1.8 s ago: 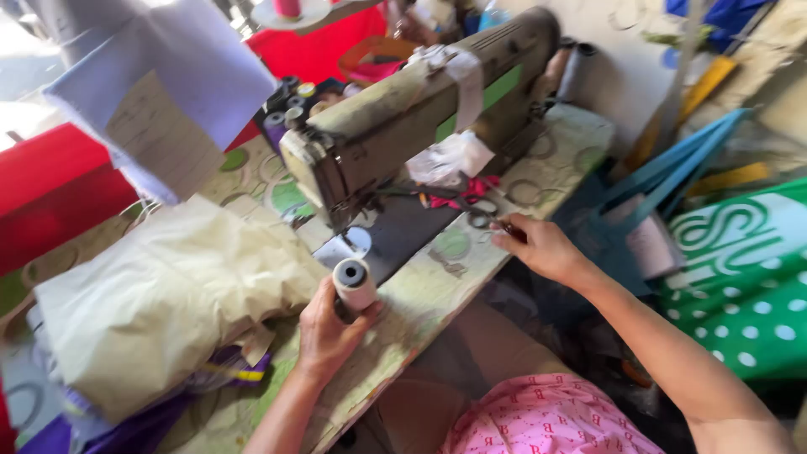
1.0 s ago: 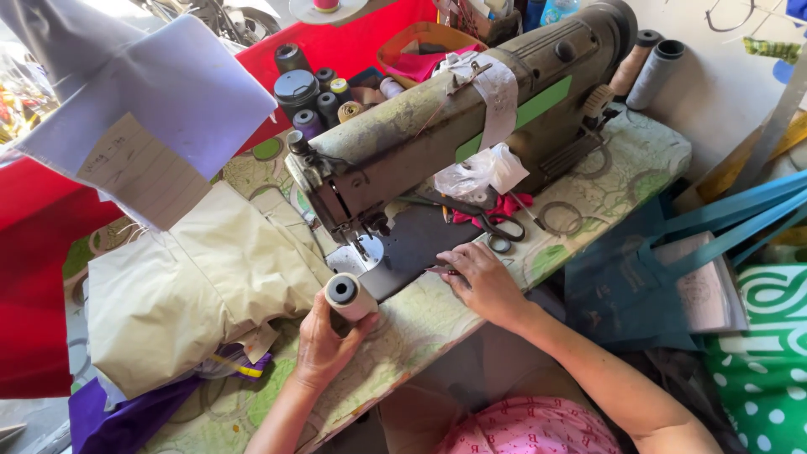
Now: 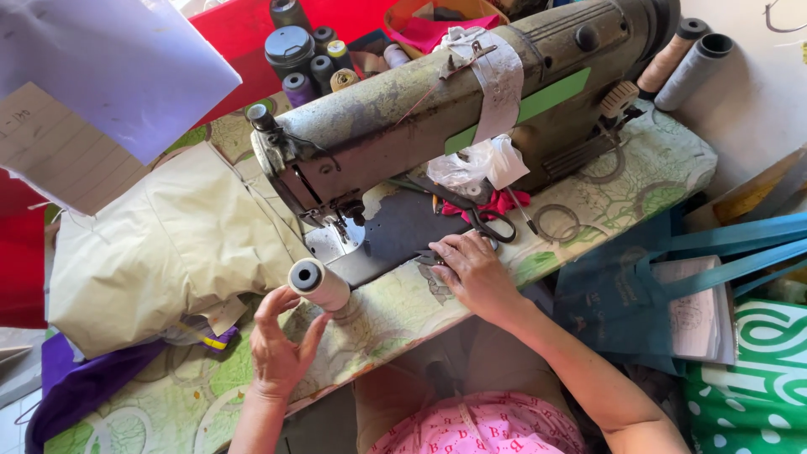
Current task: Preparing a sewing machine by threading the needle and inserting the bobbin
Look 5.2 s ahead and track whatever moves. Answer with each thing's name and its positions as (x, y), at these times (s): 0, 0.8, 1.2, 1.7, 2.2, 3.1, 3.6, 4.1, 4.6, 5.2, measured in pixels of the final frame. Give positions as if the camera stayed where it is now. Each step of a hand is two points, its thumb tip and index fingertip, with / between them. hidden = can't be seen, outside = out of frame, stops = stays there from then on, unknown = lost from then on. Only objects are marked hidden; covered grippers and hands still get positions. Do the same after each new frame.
cream thread spool: (319, 285) (319, 285) (317, 285) (364, 267) (402, 229) stops
red thread snips: (435, 259) (452, 257) (434, 262) (503, 232) (491, 103) outside outside outside outside outside
left hand: (326, 316)/(284, 291) (329, 323)/(323, 328) (346, 308)/(290, 282) (381, 286)/(352, 251) (411, 248)/(389, 211) outside outside outside outside outside
right hand: (435, 268)/(432, 244) (523, 237)/(514, 226) (445, 280)/(437, 255) (510, 221)/(499, 211) outside outside outside outside outside outside

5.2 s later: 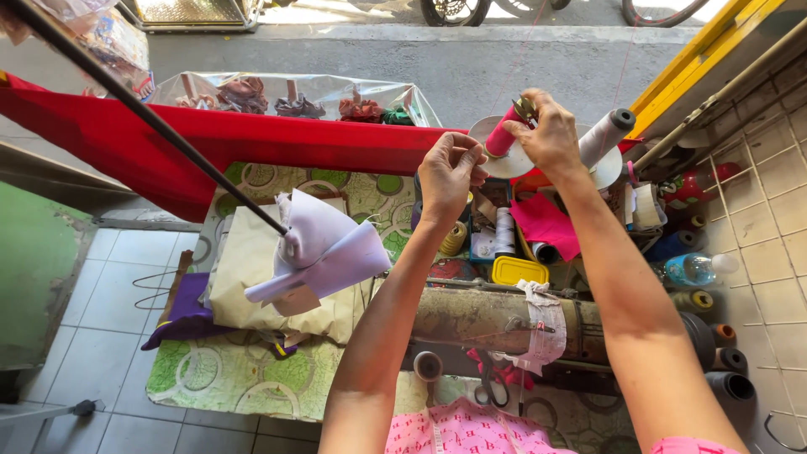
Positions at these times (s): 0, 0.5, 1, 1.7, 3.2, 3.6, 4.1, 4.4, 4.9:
cream thread spool: (427, 366) (427, 366) (427, 366) (427, 366) (545, 170) (542, 159) (547, 153) (549, 143) (562, 113)
red thread snips: (525, 112) hidden hidden hidden (599, 164) (597, 157) (606, 153) (610, 140) (615, 119)
pink thread spool: (506, 131) (478, 179) hidden hidden hidden hidden hidden hidden hidden
pink thread strand: (483, 149) (462, 139) (460, 154) (470, 167) (495, 157) (491, 165) hidden hidden hidden
left hand: (477, 147)/(479, 147) (460, 136)/(461, 140) (459, 153)/(461, 155) (470, 169)/(470, 173) (493, 157)/(490, 155) (492, 167)/(486, 163) (491, 174)/(486, 163) (496, 172)/(490, 170) (484, 157)/(481, 162)
right hand: (503, 123)/(522, 95) (461, 203)/(463, 172) (435, 251)/(448, 246) (559, 354)/(558, 345) (564, 179)/(576, 146) (566, 159)/(576, 135) (577, 155)/(585, 132) (580, 141)/(586, 129) (585, 112)/(602, 107)

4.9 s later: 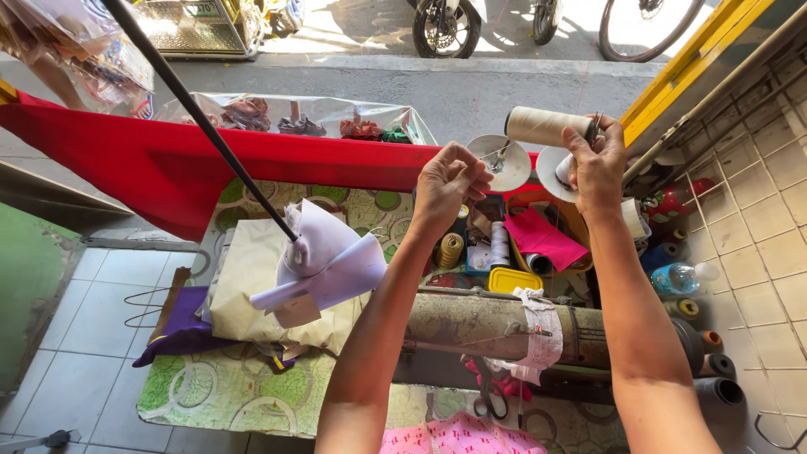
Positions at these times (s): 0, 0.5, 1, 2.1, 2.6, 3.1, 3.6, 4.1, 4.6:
cream thread spool: (550, 127) (540, 134) (545, 131) hidden (514, 174) stops
red thread snips: (596, 131) (598, 131) hidden (542, 133) (566, 141) (607, 142) (646, 122) (614, 113) (595, 131)
pink thread strand: hidden hidden hidden (522, 133) (522, 158) (563, 147) (586, 131) (562, 121) (559, 122)
left hand: (481, 163)/(479, 168) (491, 167)/(483, 150) (494, 157)/(496, 159) (523, 133)/(523, 135) (523, 169)/(522, 171) (559, 141)/(593, 114) (577, 127)/(578, 131) (547, 112)/(553, 126) (565, 100)/(568, 102)
right hand: (570, 125)/(585, 121) (570, 131)/(582, 121) (560, 139)/(586, 111) (523, 133)/(517, 148) (520, 145)/(518, 138) (566, 148)/(562, 152) (599, 129)/(596, 136) (562, 129)/(566, 122) (552, 132)/(555, 131)

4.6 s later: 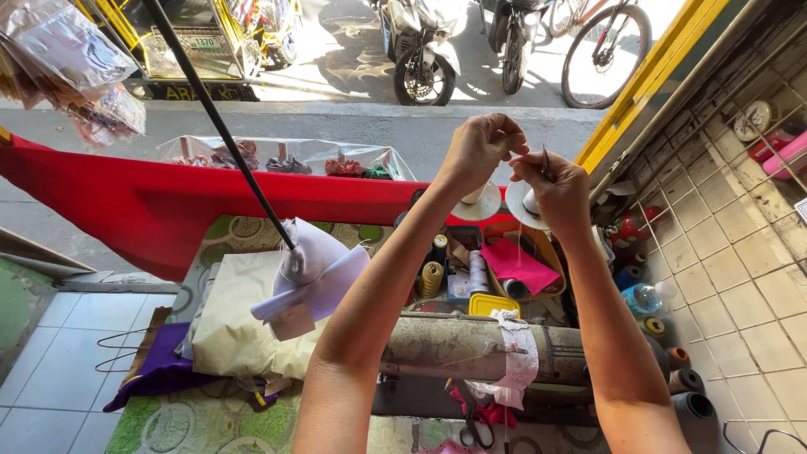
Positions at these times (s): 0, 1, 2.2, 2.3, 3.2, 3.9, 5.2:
left hand: (521, 138)/(524, 140) (513, 133)/(515, 140) (506, 145)/(503, 145) (508, 144)/(504, 146) (507, 158)/(505, 157) (507, 176)/(517, 143) (310, 442)/(308, 440)
right hand: (512, 165)/(515, 164) (499, 171)/(501, 167) (516, 153)/(525, 141) (516, 155)/(521, 152) (515, 165)/(517, 157) (540, 221)/(536, 213) unknown

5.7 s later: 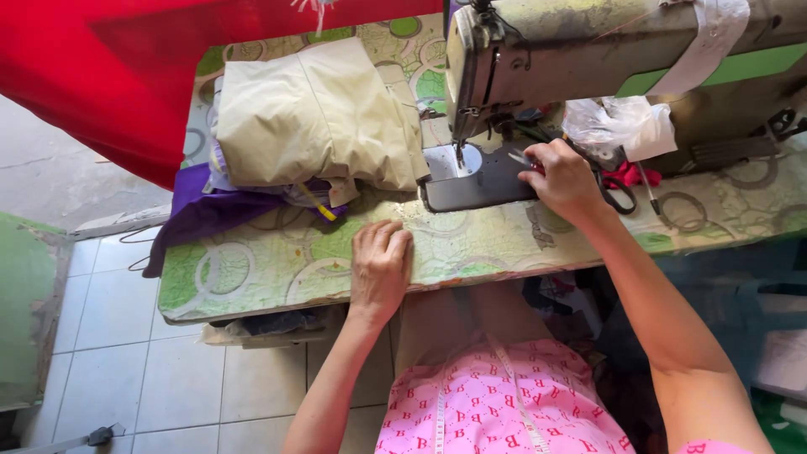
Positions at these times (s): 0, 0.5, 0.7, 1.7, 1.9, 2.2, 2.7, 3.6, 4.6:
red thread snips: (528, 163) (531, 155) (527, 153) hidden hidden hidden (522, 140) (535, 129) (531, 131)
pink thread strand: hidden hidden hidden hidden (410, 108) (452, 137) (484, 148) (445, 126) hidden
left hand: (411, 239)/(410, 238) (421, 232)/(421, 223) (454, 199)/(448, 183) (459, 221)/(478, 225) (384, 140)/(399, 119) (449, 153)/(456, 131) (485, 145)/(507, 148) (451, 136)/(471, 120) (480, 155)/(457, 115)
right hand: (521, 175)/(529, 153) (538, 160)/(537, 142) (534, 162)/(529, 149) (542, 129)/(528, 112) (534, 114)/(515, 102) (527, 130)/(523, 114) (532, 138)/(521, 120) stops

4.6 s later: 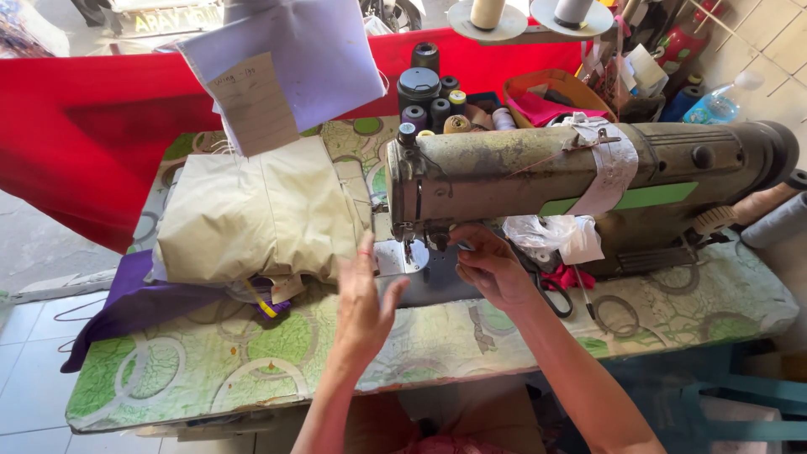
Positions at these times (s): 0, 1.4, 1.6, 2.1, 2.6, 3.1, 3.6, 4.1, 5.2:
red thread snips: (464, 247) (464, 249) (462, 248) (468, 249) (488, 266) (469, 258) hidden hidden (500, 305)
pink thread strand: hidden (391, 263) (342, 243) (291, 246) (279, 400) (389, 425) (394, 423) (386, 415) (437, 443)
left hand: (406, 279)/(385, 240) (396, 265)/(409, 258) (366, 248)/(370, 230) (313, 244)/(320, 226) (294, 398)/(298, 390) (413, 432)/(421, 438) (411, 425)/(420, 433) (406, 416)/(414, 424) (450, 449)/outside
right hand: (463, 256)/(450, 237) (467, 259)/(457, 240) (466, 259)/(456, 240) (461, 259)/(454, 236) (516, 253)/(510, 242) (487, 267)/(477, 263) (433, 392)/(436, 378) (437, 372)/(424, 358) outside/(446, 428)

